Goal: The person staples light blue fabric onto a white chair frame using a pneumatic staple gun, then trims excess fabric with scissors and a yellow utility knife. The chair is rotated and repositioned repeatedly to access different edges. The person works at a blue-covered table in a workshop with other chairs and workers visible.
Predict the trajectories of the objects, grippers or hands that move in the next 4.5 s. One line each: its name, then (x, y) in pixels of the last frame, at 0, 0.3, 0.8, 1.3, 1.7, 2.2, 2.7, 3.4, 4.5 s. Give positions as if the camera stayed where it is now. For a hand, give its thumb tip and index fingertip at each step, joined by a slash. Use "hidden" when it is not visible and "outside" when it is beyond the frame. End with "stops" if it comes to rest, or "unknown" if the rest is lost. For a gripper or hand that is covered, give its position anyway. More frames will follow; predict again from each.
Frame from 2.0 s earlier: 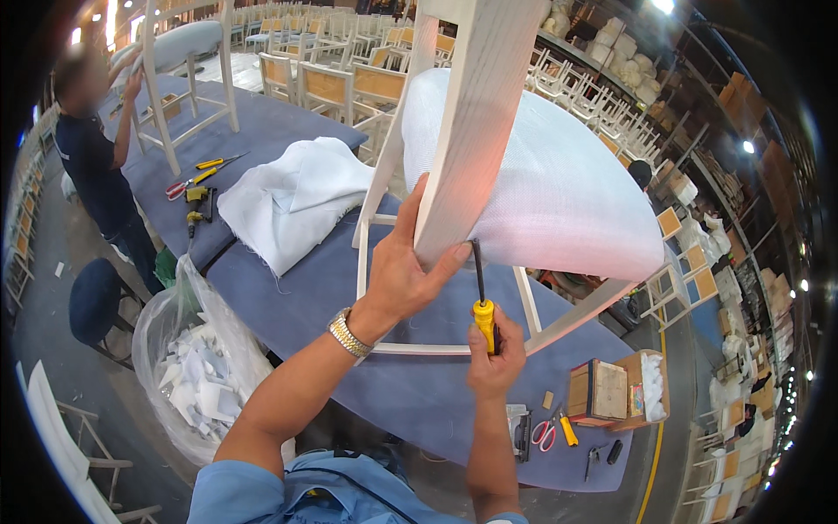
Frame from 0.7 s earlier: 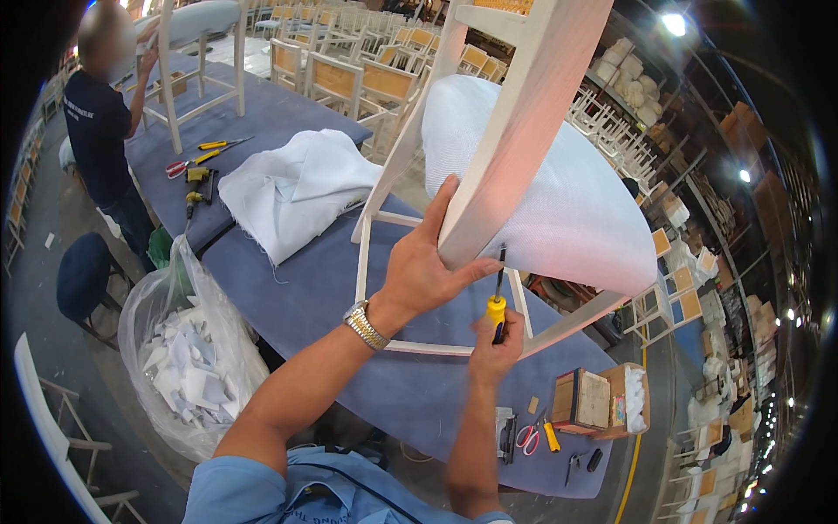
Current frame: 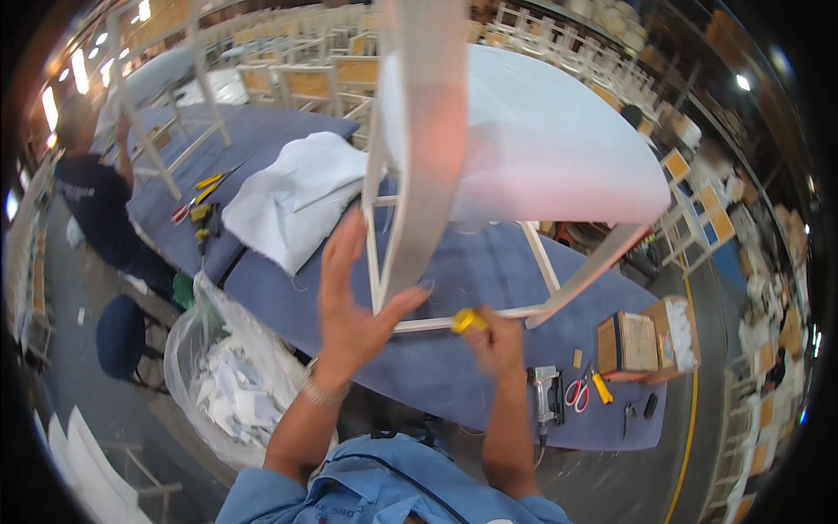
white chair with light blue seat and cane back: (511, 164) (511, 164) (511, 164) (511, 164) (524, 157) (407, 187) (453, 174) (455, 183) (463, 179)
yellow-handled screwdriver: (465, 321) (437, 397) (569, 388) stops
left hand: (421, 291)/(356, 217) (318, 378)/(317, 363) unknown
right hand: (461, 327)/(465, 322) (442, 404)/(446, 400) (564, 394)/(571, 397) (605, 301)/(606, 295) (615, 249)/(594, 235) (608, 237)/(602, 224) (633, 210)/(613, 193) (636, 304)/(620, 273) (656, 344)/(644, 307)

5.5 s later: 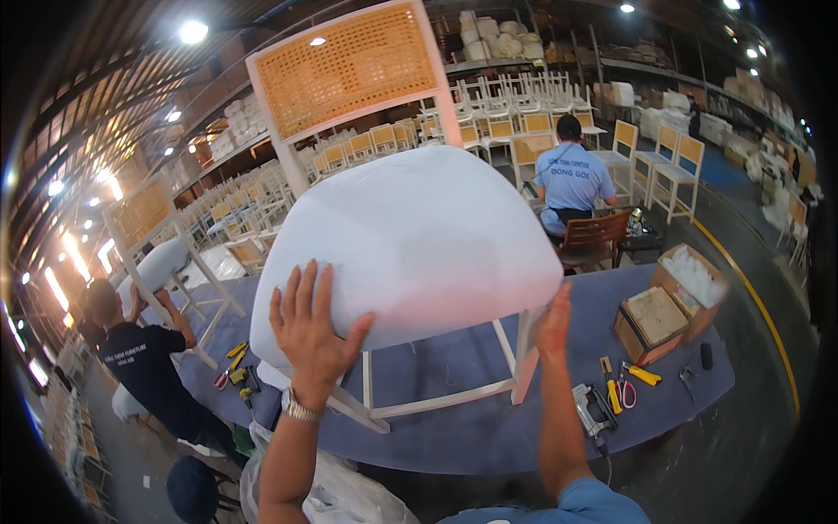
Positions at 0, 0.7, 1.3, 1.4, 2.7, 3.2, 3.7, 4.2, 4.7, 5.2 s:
white chair with light blue seat and cane back: (406, 255) (437, 262) (416, 270) (401, 270) (416, 249) stops
pneumatic staple gun: (592, 411) (592, 411) (592, 411) (592, 411) (572, 409) (542, 328) (506, 310) (498, 314) (493, 329) (499, 339)
left hand: (365, 314)/(323, 268) (326, 241)/(327, 225) (379, 371)/(351, 368) (356, 364)/(334, 362) (480, 213)/(455, 176) (480, 261)/(484, 187) (448, 266)/(486, 201) (453, 256)/(495, 220) (438, 242)/(459, 189) (466, 262)/(458, 190)
right hand: (559, 292)/(534, 297) (468, 363)/(458, 360) (552, 403)/(542, 415) (560, 421)/(548, 434) (557, 429)/(566, 417) (496, 325)/(504, 310) (472, 303)/(484, 291) (471, 310)/(476, 297) (465, 322)/(472, 309) (473, 327)/(481, 314)

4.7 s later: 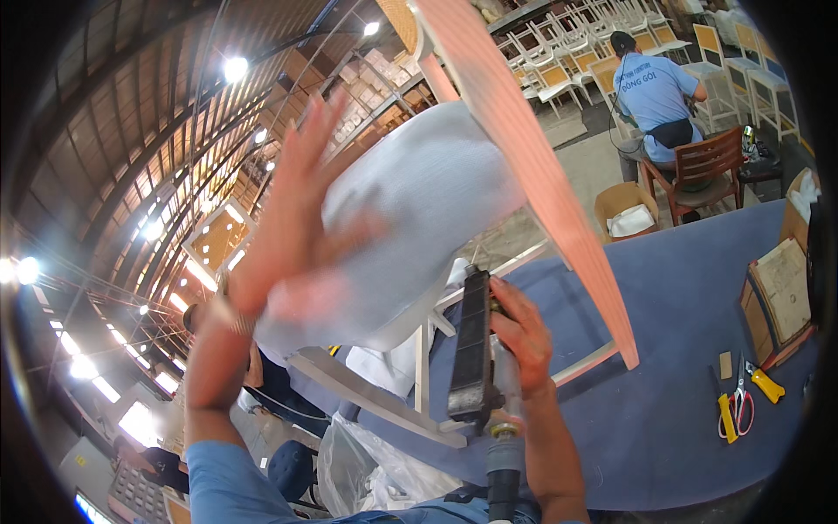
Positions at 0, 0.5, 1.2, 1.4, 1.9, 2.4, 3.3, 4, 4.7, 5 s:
pneumatic staple gun: (484, 360) (487, 379) (454, 354) (449, 353) (424, 370) (447, 370) (410, 378) (395, 388) (578, 479) outside
left hand: (386, 224)/(388, 134) (450, 244)/(415, 134) (411, 266)/(413, 176) (413, 268)/(414, 178) (405, 251)/(448, 207) (335, 177)/(332, 119) (390, 291)/(371, 203) (377, 285)/(402, 238) (527, 409)/(532, 363) outside/(677, 494)
right hand: (479, 332)/(485, 314) (485, 342)/(494, 324) (455, 325)/(456, 304) (453, 323)/(454, 304) (432, 343)/(430, 324) (448, 350)/(456, 330) (422, 348)/(421, 330) (410, 361)/(406, 346) (532, 495)/(544, 471) outside

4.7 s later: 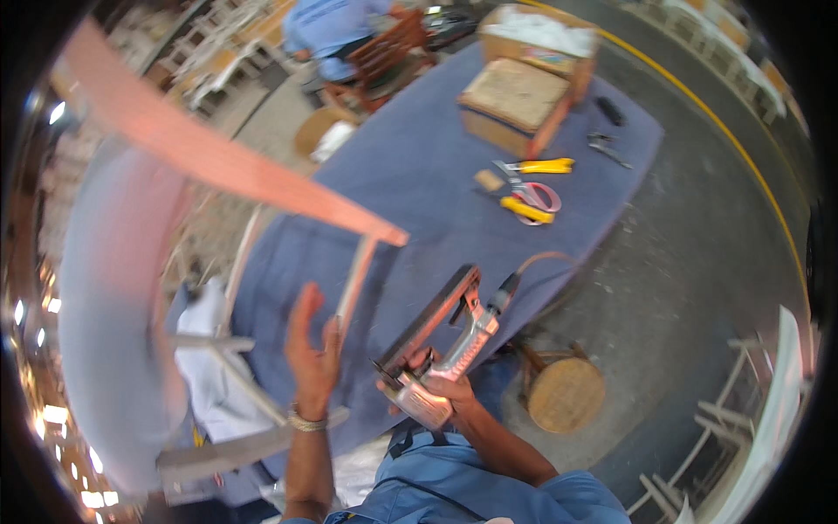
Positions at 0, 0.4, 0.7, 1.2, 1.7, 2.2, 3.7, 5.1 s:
pneumatic staple gun: (439, 347) (537, 345) (546, 325) (643, 336) (707, 287) (707, 239) (567, 250) (466, 263)
silver strip of staples: hidden hidden hidden hidden (551, 146) (553, 155) (451, 172) hidden
left hand: (343, 336)/(313, 300) (546, 334)/(543, 290) (560, 304)/(557, 259) (546, 266)/(535, 246) (557, 170)/(544, 152) (545, 166)/(544, 162) (420, 206)/(418, 180) (436, 245)/(392, 216)
right hand: (424, 390)/(411, 367) (547, 376)/(524, 354) (563, 350)/(518, 326) (652, 359)/(625, 324) (712, 296)/(710, 265) (716, 253)/(706, 226) (566, 300)/(530, 282) (491, 339)/(461, 332)

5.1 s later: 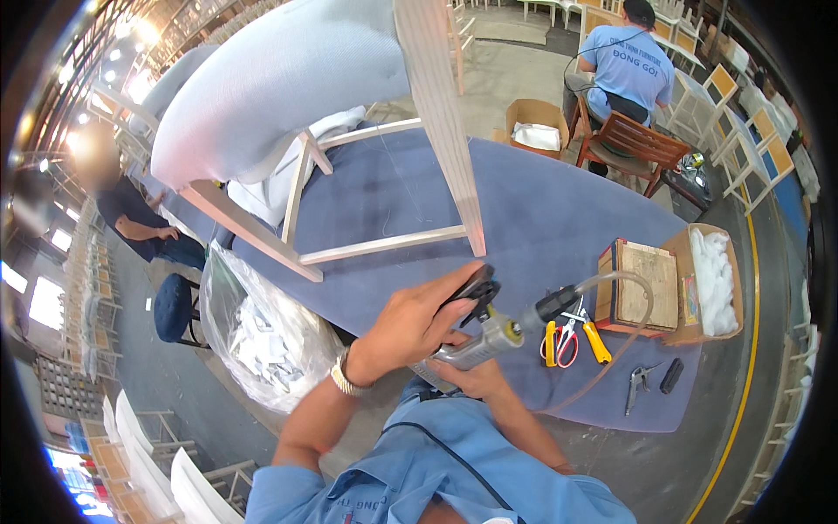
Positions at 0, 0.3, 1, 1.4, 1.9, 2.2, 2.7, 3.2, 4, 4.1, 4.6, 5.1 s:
pneumatic staple gun: (474, 327) (455, 327) (363, 304) (317, 308) (305, 255) (288, 230) (277, 208) (272, 218) (264, 223) (256, 222) (239, 219) (267, 231)
left hand: (470, 307)/(477, 264) (449, 333)/(445, 277) (216, 237)/(201, 186) (287, 20)/outside (294, 119)/(298, 24) (283, 133)/(276, 53) (277, 128)/(287, 68) (261, 155)/(296, 123) (265, 136)/(259, 63) (261, 137)/(258, 74) (251, 123)/(273, 94) (211, 124)/(203, 54)
right hand: (431, 369)/(427, 344) (412, 370)/(410, 342) (334, 312)/(342, 294) (303, 281)/(308, 263) (305, 232)/(308, 216) (296, 204)/(298, 186) (290, 186)/(288, 170) (287, 199)/(287, 183) (279, 205)/(281, 189) (274, 202)/(275, 185) (262, 200)/(259, 185) (279, 215)/(280, 203)

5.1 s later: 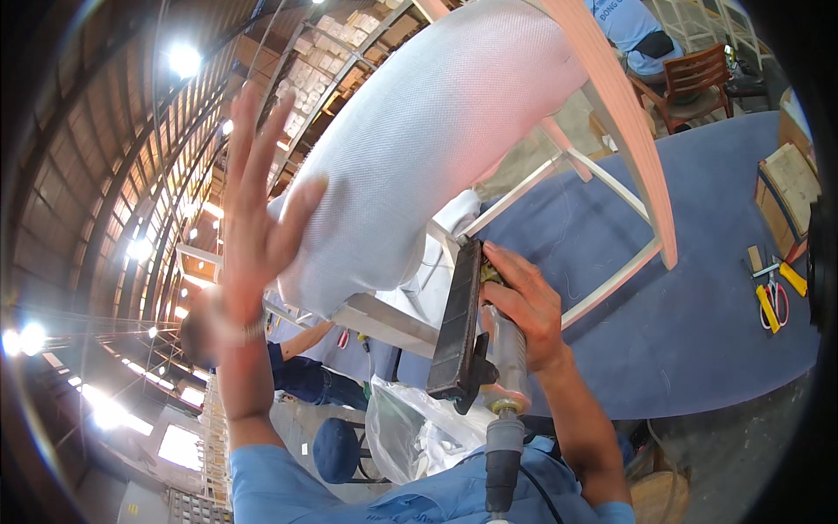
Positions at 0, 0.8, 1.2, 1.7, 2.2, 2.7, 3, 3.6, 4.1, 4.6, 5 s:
pneumatic staple gun: (474, 334) (427, 344) (414, 348) (450, 350) (413, 359) (402, 355) (400, 356) (412, 373) (383, 371) (407, 371) (388, 373)
left hand: (350, 209)/(304, 113) (389, 245)/(367, 153) (396, 236)/(379, 157) (364, 245)/(319, 158) (385, 259)/(346, 177) (377, 250)/(352, 180) (372, 249)/(385, 202) (376, 275)/(330, 196) (357, 264)/(339, 202) (358, 289)/(307, 210) (351, 286)/(310, 211)
right hand: (481, 309)/(480, 291) (439, 306)/(438, 287) (432, 311)/(430, 293) (451, 322)/(445, 306) (423, 326)/(420, 307) (420, 319)/(414, 303) (419, 322)/(413, 304) (413, 336)/(409, 318) (398, 334)/(391, 318) (414, 341)/(406, 324) (395, 343)/(388, 324)

